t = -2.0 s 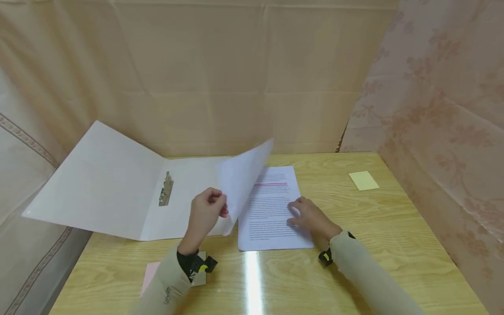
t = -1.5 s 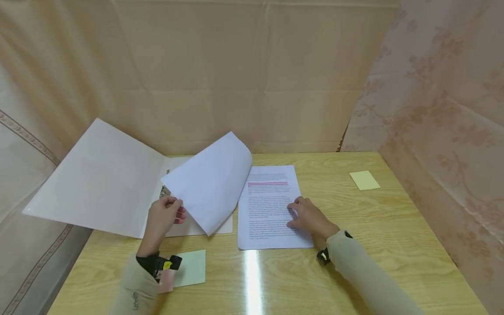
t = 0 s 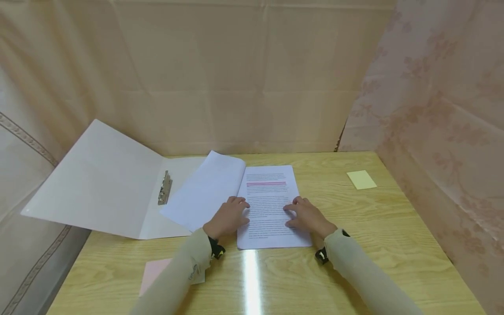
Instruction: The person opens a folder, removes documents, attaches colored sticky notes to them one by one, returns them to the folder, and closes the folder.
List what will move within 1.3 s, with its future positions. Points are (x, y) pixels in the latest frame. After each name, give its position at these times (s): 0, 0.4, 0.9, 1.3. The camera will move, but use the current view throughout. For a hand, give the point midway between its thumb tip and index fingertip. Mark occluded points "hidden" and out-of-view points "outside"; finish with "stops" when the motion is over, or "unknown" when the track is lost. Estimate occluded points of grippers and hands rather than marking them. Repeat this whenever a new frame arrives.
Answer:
right hand: (285, 217) (287, 216) (287, 209) (305, 191)

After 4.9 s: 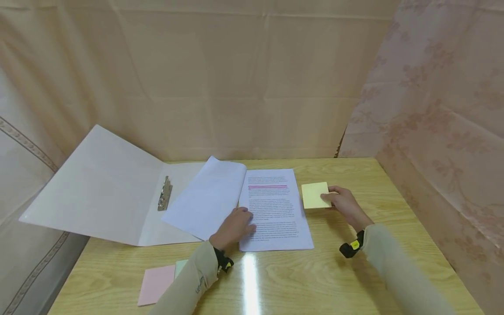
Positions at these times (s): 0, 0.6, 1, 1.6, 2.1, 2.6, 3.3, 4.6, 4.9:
yellow sticky note pad: (316, 195) (296, 202) (282, 209) (271, 214) (270, 215) (270, 218) (269, 224) (254, 221) (240, 226)
single yellow sticky note: hidden hidden hidden hidden hidden hidden (271, 213) (305, 187) (300, 196)
left hand: (254, 221) (260, 214) (266, 208) (264, 206) (264, 206) (265, 210) (264, 207) (251, 215) (239, 213)
right hand: (322, 193) (303, 199) (290, 206) (279, 211) (275, 209) (267, 222) (272, 217) (303, 191) (299, 198)

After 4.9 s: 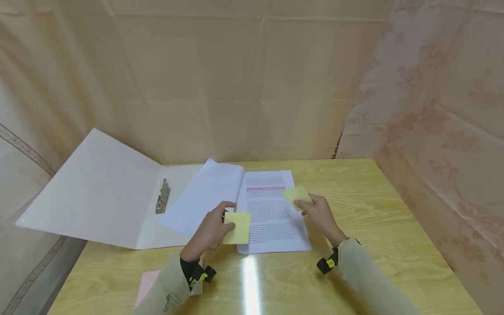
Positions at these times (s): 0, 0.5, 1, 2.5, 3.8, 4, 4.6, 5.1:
yellow sticky note pad: (236, 228) (231, 255) (227, 277) (219, 285) stops
single yellow sticky note: (297, 198) (299, 199) (297, 199) (286, 200) (272, 210) (272, 212) (269, 209) (270, 207)
left hand: (236, 215) (236, 244) (228, 265) (239, 228) (265, 208) (265, 210) (261, 207) (261, 205)
right hand: (296, 199) (298, 201) (297, 203) (288, 202) (277, 212) (275, 214) (276, 209) (276, 206)

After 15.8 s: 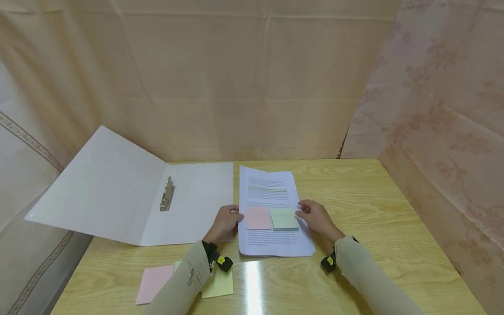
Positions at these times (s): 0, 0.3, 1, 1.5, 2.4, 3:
left hand: (244, 213) (243, 209) (243, 209) (244, 213) (184, 193) (162, 194)

